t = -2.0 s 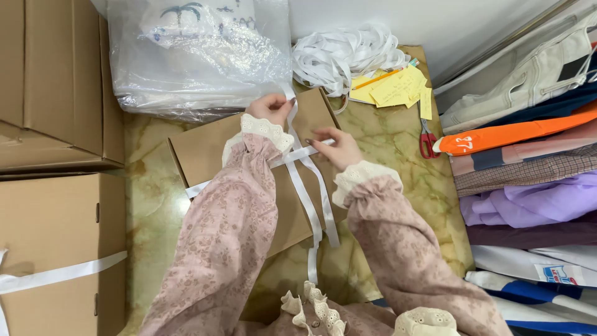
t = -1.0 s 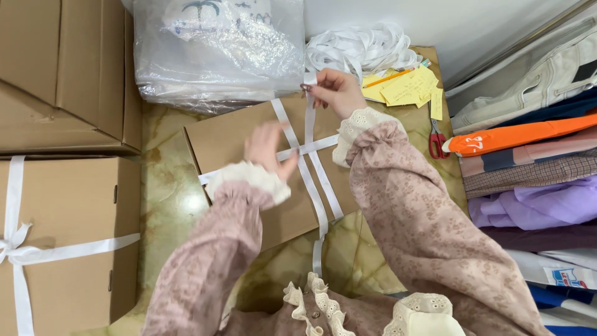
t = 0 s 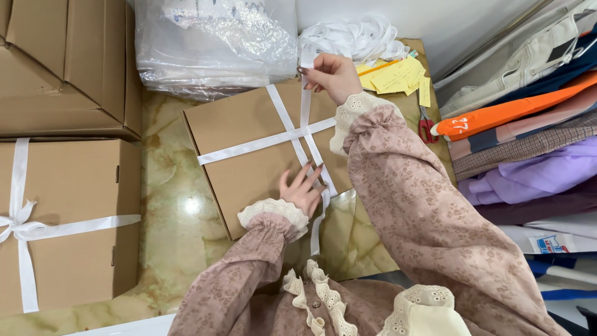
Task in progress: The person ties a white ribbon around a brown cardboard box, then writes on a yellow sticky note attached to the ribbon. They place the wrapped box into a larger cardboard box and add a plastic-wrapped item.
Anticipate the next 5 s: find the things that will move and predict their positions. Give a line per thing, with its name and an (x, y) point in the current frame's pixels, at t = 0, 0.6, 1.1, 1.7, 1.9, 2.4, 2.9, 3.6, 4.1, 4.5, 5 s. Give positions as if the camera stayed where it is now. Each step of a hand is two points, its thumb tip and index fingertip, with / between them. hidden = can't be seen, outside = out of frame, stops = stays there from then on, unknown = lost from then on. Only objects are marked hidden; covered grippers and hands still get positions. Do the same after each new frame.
white ribbon strip: (301, 133) (304, 136) (306, 141) (306, 143) (307, 143) (309, 147) (315, 142) (295, 133) (292, 127) (288, 126) (286, 125)
left hand: (320, 193)/(325, 186) (317, 166)/(314, 173) (318, 161)/(320, 166) (316, 191)/(314, 184) (310, 183)/(311, 169) (309, 158)/(310, 160) (306, 135)/(306, 123) (282, 128)/(283, 112) (281, 129)/(280, 113) (285, 134)/(280, 115) (282, 145)/(278, 110)
right hand: (302, 71)/(311, 76) (306, 86)/(315, 92) (305, 102)/(312, 108) (303, 106)/(307, 111) (302, 107)/(308, 113) (299, 108)/(300, 117) (253, 148)/(264, 151) (298, 148)/(293, 124) (308, 107)/(301, 109) (301, 93)/(291, 92) (289, 108)/(274, 108)

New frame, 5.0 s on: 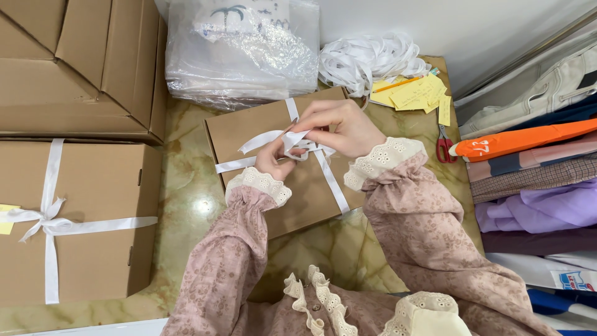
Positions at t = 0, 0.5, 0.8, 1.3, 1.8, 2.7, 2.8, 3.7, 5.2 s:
white ribbon strip: (300, 145) (297, 143) (295, 146) (293, 147) (290, 145) (287, 151) (287, 151) (299, 150) (303, 161)
left hand: (296, 162)/(293, 127) (291, 152)/(290, 135) (282, 150)/(272, 130) (278, 148)/(266, 127) (277, 146)/(270, 132) (278, 152)/(272, 143) (283, 151)/(277, 142) (284, 151)/(282, 143) (252, 196)/(245, 207)
right hand: (304, 132)/(290, 131) (308, 110)/(299, 109) (303, 99)/(298, 96) (304, 145)/(300, 138) (291, 165)/(286, 142) (280, 161)/(283, 155) (285, 159)/(286, 154) (327, 155)/(320, 150) (376, 115)/(381, 117)

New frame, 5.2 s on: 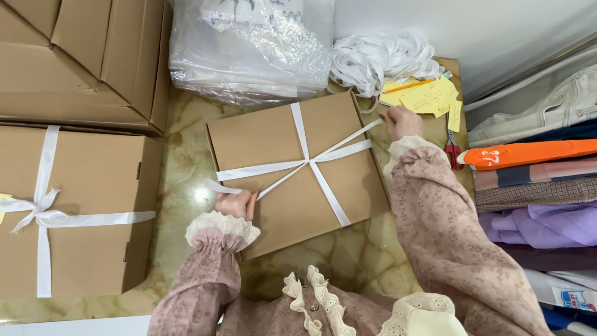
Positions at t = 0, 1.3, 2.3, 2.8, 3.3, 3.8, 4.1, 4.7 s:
white ribbon strip: (309, 161) (296, 166) (307, 160) (314, 162) (318, 159) (314, 158) stops
left hand: (255, 195)/(247, 207) (273, 183)/(280, 179) (317, 173)/(317, 147) (314, 148)/(311, 158) (318, 149)/(318, 169) (305, 148)/(317, 163) (310, 139)/(323, 151) (304, 144)/(314, 154)
right hand: (385, 118)/(391, 119) (301, 165)/(301, 164) (314, 156)/(311, 155) (339, 159)/(334, 142) (335, 150)/(337, 146) (321, 146)/(322, 152) (324, 152)/(320, 160) (313, 152)/(314, 160)

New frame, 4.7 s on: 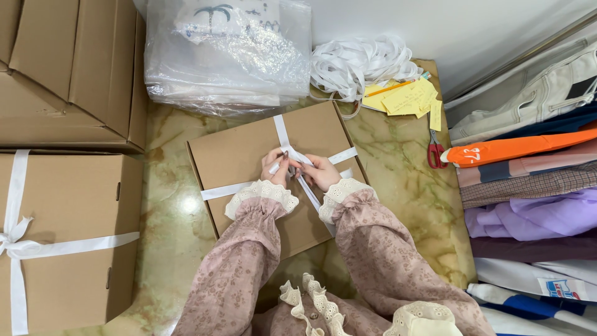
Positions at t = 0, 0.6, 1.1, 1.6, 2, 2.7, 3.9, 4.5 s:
left hand: (287, 155)/(298, 164) (271, 156)/(277, 177) (305, 152)/(309, 154) (298, 162)/(294, 161) (294, 165)/(295, 168) (292, 170)/(285, 169) (298, 170)/(296, 175) (291, 164)/(291, 176)
right hand: (296, 163)/(298, 171) (303, 155)/(304, 166) (300, 164)/(300, 172) (300, 174)/(304, 153) (304, 166)/(303, 166) (301, 163)/(301, 164) (309, 162)/(316, 161) (305, 171)/(304, 177)

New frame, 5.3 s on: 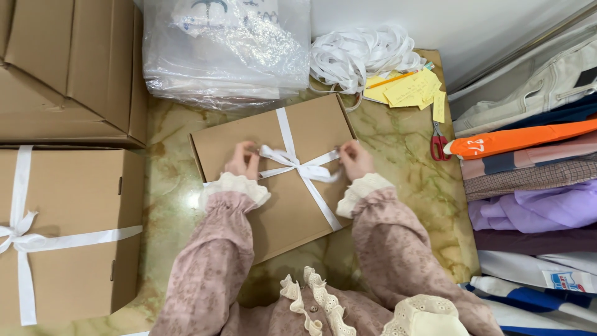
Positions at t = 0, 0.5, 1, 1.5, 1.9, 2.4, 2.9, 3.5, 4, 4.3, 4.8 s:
flat brown cardboard box: (282, 174) (282, 173) (290, 184) stops
white ribbon strip: (299, 166) (305, 179) stops
yellow sticky note: hidden hidden hidden hidden (402, 89) (402, 89) (401, 87) (361, 155) (343, 189) (343, 195) (344, 208)
left hand: (257, 150)/(256, 145) (232, 205)/(202, 197) (236, 197)/(206, 187) (305, 150)/(291, 133) (312, 137)/(301, 115) (311, 133)/(301, 112) (311, 131)/(302, 111) (323, 145)/(315, 133) (336, 194)/(330, 200) (331, 199)/(326, 206) (333, 212)/(324, 213)
right hand: (340, 152)/(340, 151) (353, 173)/(363, 172) (361, 197)/(368, 197) (402, 138)/(398, 142) (394, 101)/(398, 106) (388, 93)/(402, 102) (387, 97)/(392, 102) (379, 145)/(374, 137) (365, 179)/(358, 169) (366, 192)/(365, 173) (360, 197)/(362, 185)

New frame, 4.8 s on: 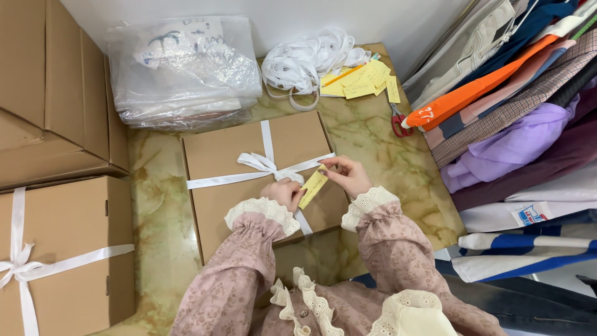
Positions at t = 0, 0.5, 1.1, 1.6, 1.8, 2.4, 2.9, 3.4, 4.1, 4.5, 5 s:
yellow sticky note: (312, 187) (319, 202) (320, 212) (319, 216) (318, 215) (316, 213) (315, 213) (315, 213) (315, 213) (317, 214) (320, 218)
left hand: (303, 193)/(296, 197) (307, 204)/(300, 209) (309, 216)/(302, 221) (307, 225)/(302, 229) (306, 223)/(303, 223) (306, 217)/(303, 217) (305, 214)/(301, 214) (305, 214)/(301, 214) (305, 215)/(300, 218) (304, 226)/(300, 230) (315, 216)/(305, 206)
right hand: (322, 173)/(322, 162) (331, 197)/(330, 191) (335, 212)/(333, 206) (330, 221)/(328, 218) (330, 217)/(329, 215) (328, 212)/(329, 212) (328, 211)/(330, 210) (328, 209)/(329, 209) (327, 210)/(328, 210) (326, 220)/(326, 216) (334, 213)/(331, 213)

